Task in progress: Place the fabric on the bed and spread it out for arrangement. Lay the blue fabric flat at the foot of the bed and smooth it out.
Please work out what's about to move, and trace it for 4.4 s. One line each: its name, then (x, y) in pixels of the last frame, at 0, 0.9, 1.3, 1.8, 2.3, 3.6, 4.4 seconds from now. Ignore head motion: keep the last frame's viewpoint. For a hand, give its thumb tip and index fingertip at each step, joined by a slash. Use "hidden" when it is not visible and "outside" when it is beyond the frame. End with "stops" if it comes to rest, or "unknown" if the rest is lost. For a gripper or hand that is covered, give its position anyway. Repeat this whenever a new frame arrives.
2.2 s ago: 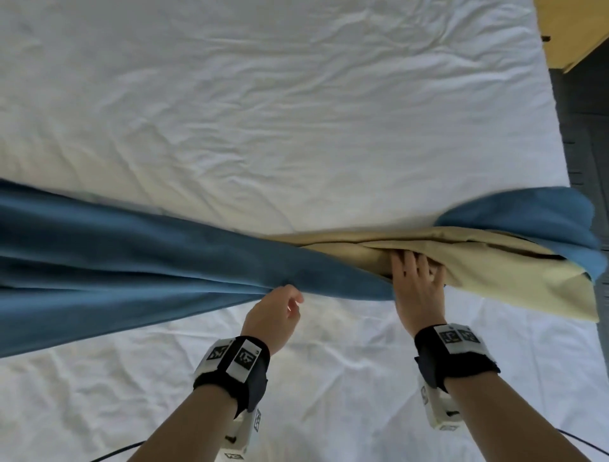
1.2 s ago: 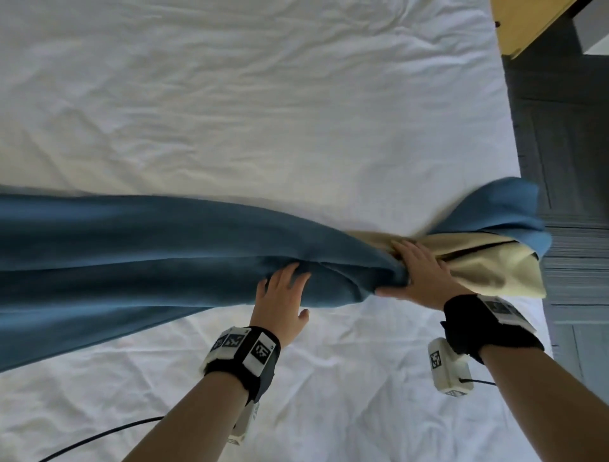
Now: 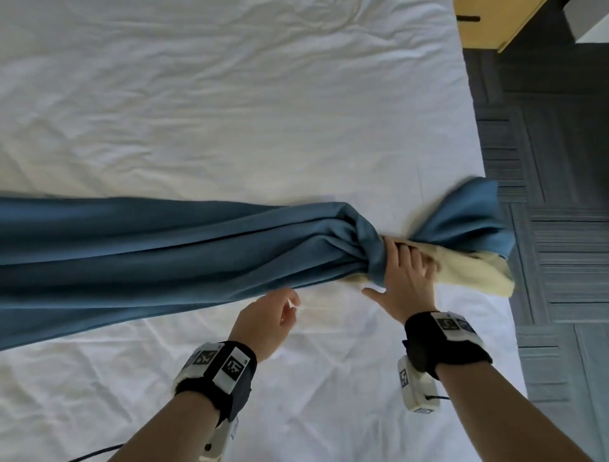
blue fabric runner with beige backing: (119, 259) (190, 274) (220, 268) (282, 265) (281, 288) (321, 275) (391, 276)
left hand: (293, 308)/(297, 305) (386, 304)/(386, 307) (409, 285)/(415, 286) (450, 286)/(451, 275) (458, 294)/(450, 293) (518, 276)/(475, 285) (520, 336)/(536, 347)
right hand: (365, 291)/(390, 244) (466, 305)/(467, 258) (432, 314)/(447, 292) (448, 296)/(450, 274) (483, 273)/(471, 277) (517, 277)/(486, 271) (520, 222)/(517, 224)

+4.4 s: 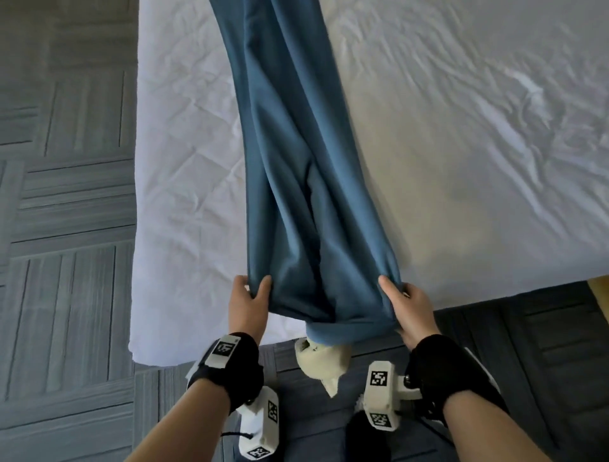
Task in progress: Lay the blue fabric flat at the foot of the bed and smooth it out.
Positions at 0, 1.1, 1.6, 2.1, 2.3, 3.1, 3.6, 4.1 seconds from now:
blue fabric runner with beige backing: (293, 95) (311, 118) (308, 138) (311, 135) (318, 125) (311, 137) (318, 141) (308, 122)
left hand: (269, 275)/(260, 287) (276, 335)/(255, 326) (252, 321)/(235, 312) (245, 296)/(245, 299) (195, 294)/(193, 296) (202, 336)/(197, 340) (180, 301)/(179, 309) (209, 303)/(196, 298)
right hand: (377, 278)/(377, 290) (448, 320)/(458, 310) (428, 291)/(445, 272) (432, 249)/(422, 262) (470, 241)/(464, 253) (464, 281)/(468, 289) (492, 242)/(495, 245) (449, 243)/(450, 246)

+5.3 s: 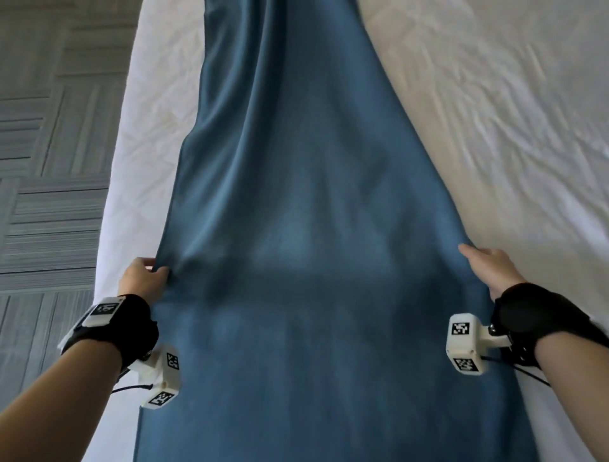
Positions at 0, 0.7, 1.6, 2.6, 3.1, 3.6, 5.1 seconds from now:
blue fabric runner with beige backing: (309, 171) (307, 176) (310, 210) (275, 172) (271, 156) (269, 103) (275, 91)
left hand: (166, 269)/(157, 265) (188, 262)/(166, 233) outside (152, 322)/(147, 320) (166, 241)/(173, 233) (193, 112)/(197, 116) (205, 32)/(209, 38)
right hand: (458, 245)/(458, 259) (452, 257)/(473, 225) outside (210, 423)/(215, 378) (243, 335)/(259, 298) (202, 214)/(228, 190) (228, 90)/(243, 79)

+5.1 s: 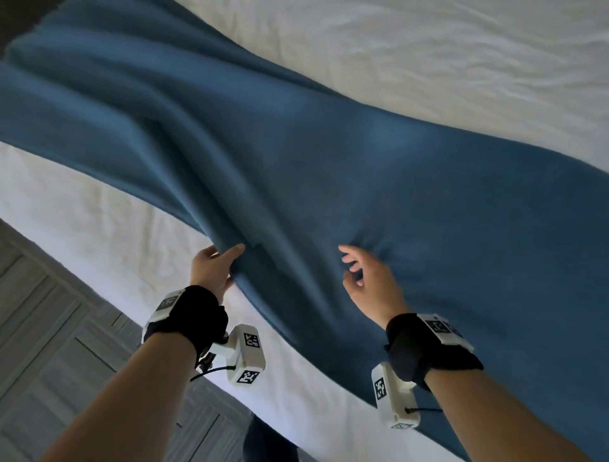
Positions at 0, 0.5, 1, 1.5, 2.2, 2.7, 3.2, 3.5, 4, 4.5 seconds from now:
blue fabric runner with beige backing: (381, 229) (353, 233) (374, 241) (363, 232) (344, 229) (359, 195) (359, 196) (362, 186) (354, 196) (354, 196)
left hand: (242, 246)/(237, 244) (158, 221)/(159, 227) (131, 199)/(104, 172) (268, 87)/(272, 84) (303, 95)/(304, 89) (311, 68)/(317, 38) (311, 53)/(328, 43) (322, 49)/(326, 45) (309, 74)/(317, 44) (212, 126)/(219, 100)
right hand: (347, 274)/(339, 249) (271, 247)/(268, 222) (282, 217)/(274, 201) (418, 115)/(406, 109) (399, 133)/(404, 128) (400, 103)/(409, 79) (416, 115)/(431, 93) (415, 116)/(429, 95) (384, 122)/(397, 100) (295, 176)/(300, 149)

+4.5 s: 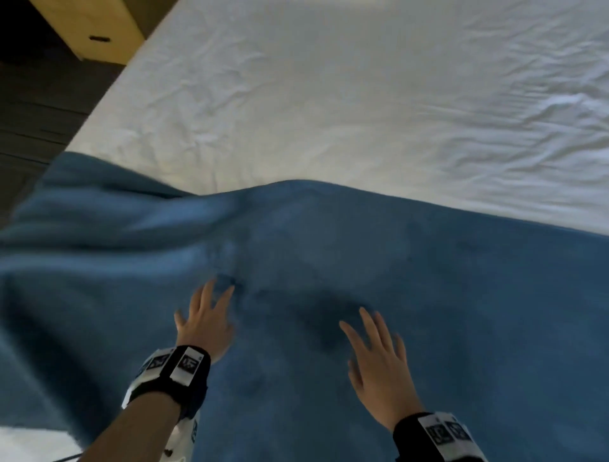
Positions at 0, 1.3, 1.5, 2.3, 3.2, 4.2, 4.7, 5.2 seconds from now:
blue fabric runner with beige backing: (400, 329) (235, 348) (209, 358) (185, 340) (283, 290) (310, 305) (310, 305) (221, 296)
left hand: (233, 318)/(230, 282) (15, 438)/(30, 422) outside (31, 304)/(43, 302) (128, 161)/(126, 162) outside outside outside
right hand: (350, 359)/(341, 321) outside/(123, 454) outside (142, 309)/(123, 310) (206, 209)/(210, 182) (90, 288)/(74, 280) outside outside

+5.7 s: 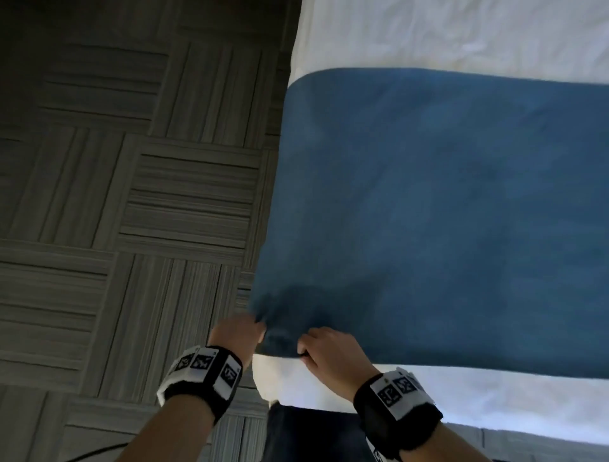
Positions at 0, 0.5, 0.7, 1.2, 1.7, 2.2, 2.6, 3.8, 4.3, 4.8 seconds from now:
blue fabric runner with beige backing: (533, 219) (533, 232) (533, 232) (533, 232) (511, 184) (538, 99) (574, 73) (534, 149) (523, 142) (527, 144)
left hand: (253, 339)/(260, 329) (258, 203)/(268, 205) (244, 165)/(255, 169) (239, 106)/(252, 111) (307, 71)/(315, 63) (299, 64)/(286, 58) (309, 61)/(316, 58) (327, 61)/(321, 59) (311, 66)/(309, 68) (323, 57)/(317, 56)
right hand: (303, 358)/(305, 357) (337, 213)/(330, 214) (324, 165)/(316, 165) (326, 110)/(323, 109) (353, 66)/(361, 55) (346, 65)/(348, 65) (350, 108)/(367, 104) (311, 347)/(303, 343) (288, 318)/(281, 328) (303, 331)/(297, 333)

